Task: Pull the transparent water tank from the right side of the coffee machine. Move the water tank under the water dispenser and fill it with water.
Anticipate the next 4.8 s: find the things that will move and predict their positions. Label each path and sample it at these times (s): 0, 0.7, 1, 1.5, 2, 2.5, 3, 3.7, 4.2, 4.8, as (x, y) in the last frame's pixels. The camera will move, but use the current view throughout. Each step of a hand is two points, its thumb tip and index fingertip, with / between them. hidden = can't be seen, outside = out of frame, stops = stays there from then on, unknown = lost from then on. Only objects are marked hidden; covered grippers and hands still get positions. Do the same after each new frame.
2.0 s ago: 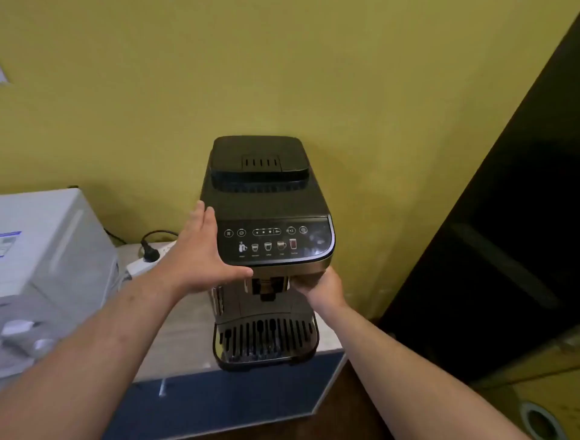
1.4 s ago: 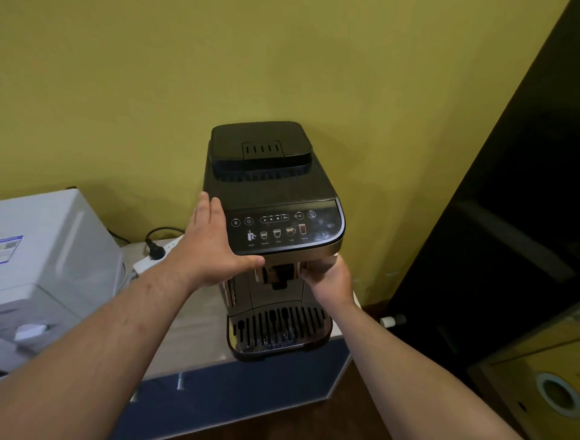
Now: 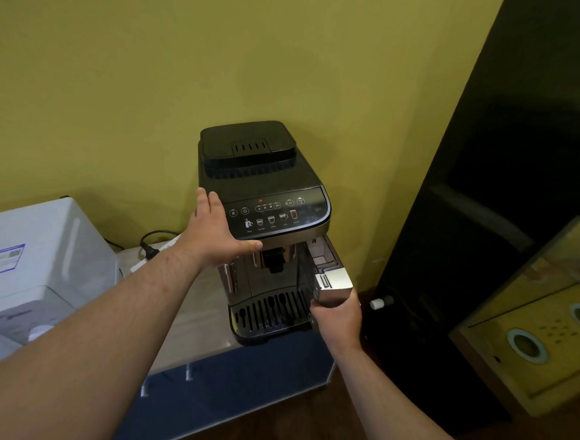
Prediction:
transparent water tank with silver front: (323, 272) (353, 313) (394, 336) (456, 313) (488, 304) (469, 281) (424, 261) (416, 258) (448, 279) (561, 370)
narrow transparent tank lid: (319, 250) (348, 287) (392, 306) (457, 288) (478, 283) (415, 269) (345, 267) (330, 266) (331, 273) (331, 273)
left hand: (262, 245)/(211, 189) (260, 244)/(208, 189) (273, 209)/(229, 206) (456, 285)/(445, 297) (471, 275)/(461, 279) (400, 265)/(402, 263) (359, 274)/(338, 261) (338, 272)/(317, 260) (365, 240)/(356, 248) (419, 296)/(421, 303)
right hand: (308, 304)/(333, 284) (355, 386)/(382, 353) (412, 412)/(447, 383) (469, 390)/(506, 358) (510, 379)/(542, 347) (493, 344)/(513, 314) (448, 310)/(463, 282) (439, 305)/(452, 282) (488, 324)/(502, 288) outside

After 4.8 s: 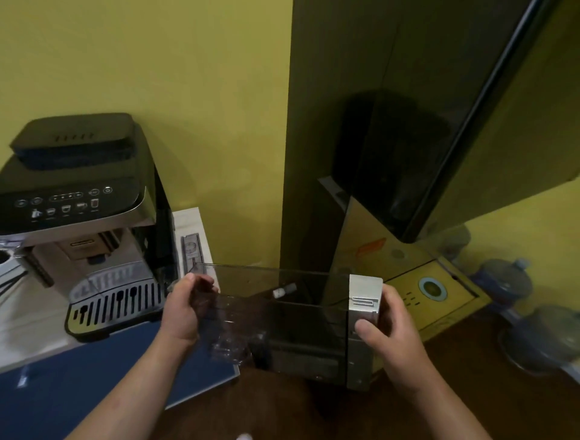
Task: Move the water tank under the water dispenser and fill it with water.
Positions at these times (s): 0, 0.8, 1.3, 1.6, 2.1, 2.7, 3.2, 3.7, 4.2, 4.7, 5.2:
transparent water tank with silver front: (283, 325) (294, 407) outside outside outside outside outside (539, 238) (505, 238) (495, 229) (492, 229)
left hand: (195, 273)/(214, 281) (208, 320)/(233, 322) (335, 336)/(358, 337) (457, 377)/(471, 370) (485, 314)/(500, 320) (547, 249)/(522, 252) (519, 243)/(520, 240) (501, 240)/(510, 232) (505, 234)/(492, 232) (556, 199)/(552, 169) (488, 238)/(467, 240)
right hand: (353, 331)/(358, 285) outside/(407, 402) outside outside outside outside outside (565, 232)/(544, 205) (541, 228)/(522, 203) (528, 221)/(510, 199) (524, 221)/(511, 198)

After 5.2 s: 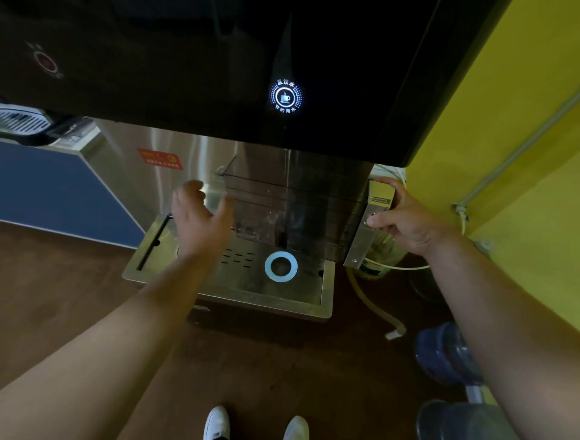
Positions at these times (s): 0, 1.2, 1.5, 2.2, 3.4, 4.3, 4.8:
left hand: (230, 198)/(209, 187) (226, 173)/(237, 175) stops

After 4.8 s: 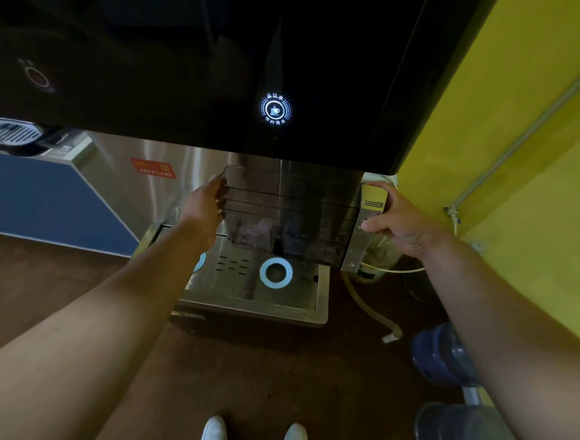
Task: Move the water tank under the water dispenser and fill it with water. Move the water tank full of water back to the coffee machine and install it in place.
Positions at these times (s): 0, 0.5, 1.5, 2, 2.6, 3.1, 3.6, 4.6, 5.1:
transparent water tank with silver front: (295, 214) (300, 215) (294, 224) (255, 272) (59, 293) outside outside outside outside
left hand: (218, 179)/(233, 183) (217, 175)/(225, 188) (195, 206)/(203, 206) (164, 248)/(175, 239) outside outside outside outside outside
right hand: (359, 232)/(358, 192) (362, 229)/(361, 191) (362, 235)/(360, 197) (329, 275)/(323, 232) (160, 295)/(156, 240) (14, 287)/(10, 237) outside outside outside

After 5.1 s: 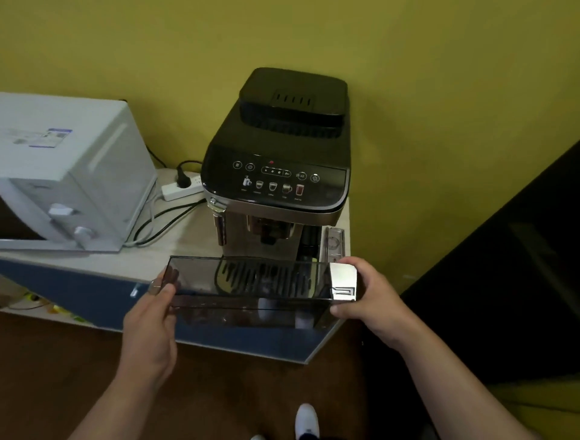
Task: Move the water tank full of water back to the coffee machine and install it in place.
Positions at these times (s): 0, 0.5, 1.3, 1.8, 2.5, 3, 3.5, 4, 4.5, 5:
transparent water tank with silver front: (256, 292) (256, 270) (252, 264) (252, 268) (253, 267) (252, 271) (254, 273) (248, 272) (240, 276) (236, 280)
narrow transparent tank lid: (334, 252) (334, 252) (334, 252) (341, 268) (354, 271) (385, 276) (401, 247) (272, 246) (228, 254) (232, 258)
left hand: (170, 279)/(177, 270) (176, 258)/(181, 253) (210, 273)/(195, 236) (207, 273)/(193, 235) (208, 270)/(194, 234) (206, 271)/(192, 234) (211, 272)/(193, 236) (216, 271)/(195, 237) (211, 283)/(192, 248) (210, 284)/(194, 252)
right hand: (330, 316)/(332, 266) (323, 290)/(324, 243) (321, 281)/(320, 235) (344, 270)/(346, 266) (358, 281)/(355, 273) (388, 283)/(388, 287) (411, 278)/(409, 268) (304, 258)/(300, 259) (258, 254)/(255, 255) (260, 254)/(260, 256)

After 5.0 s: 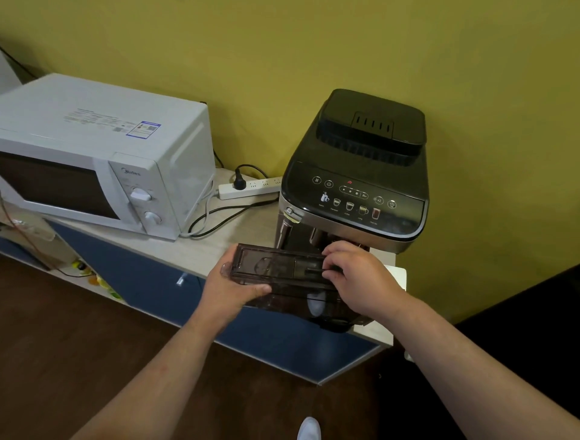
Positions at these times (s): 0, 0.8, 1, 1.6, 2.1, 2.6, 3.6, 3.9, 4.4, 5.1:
transparent water tank with silver front: (295, 290) (313, 285) (311, 286) (321, 314) (356, 394) (410, 435) (381, 360) (377, 339) (377, 323) (374, 317)
narrow transparent tank lid: (292, 268) (305, 271) (304, 268) (315, 291) (354, 349) (415, 389) (397, 324) (392, 312) (390, 297) (388, 290)
left hand: (270, 289)/(259, 256) (267, 291)/(258, 256) (265, 287)/(258, 252) (261, 298)/(264, 263) (293, 321)/(291, 294) outside/(453, 369) (395, 357)/(408, 331) (388, 333)/(407, 313) (382, 310)/(406, 295) (291, 233)/(288, 229)
right hand: (324, 269)/(322, 271) (379, 313)/(397, 266) (380, 321)/(380, 276) (397, 374)/(388, 318) outside/(425, 429) outside (350, 416)/(394, 410) (346, 392)/(387, 386) (345, 365)/(382, 359) (345, 363)/(382, 356)

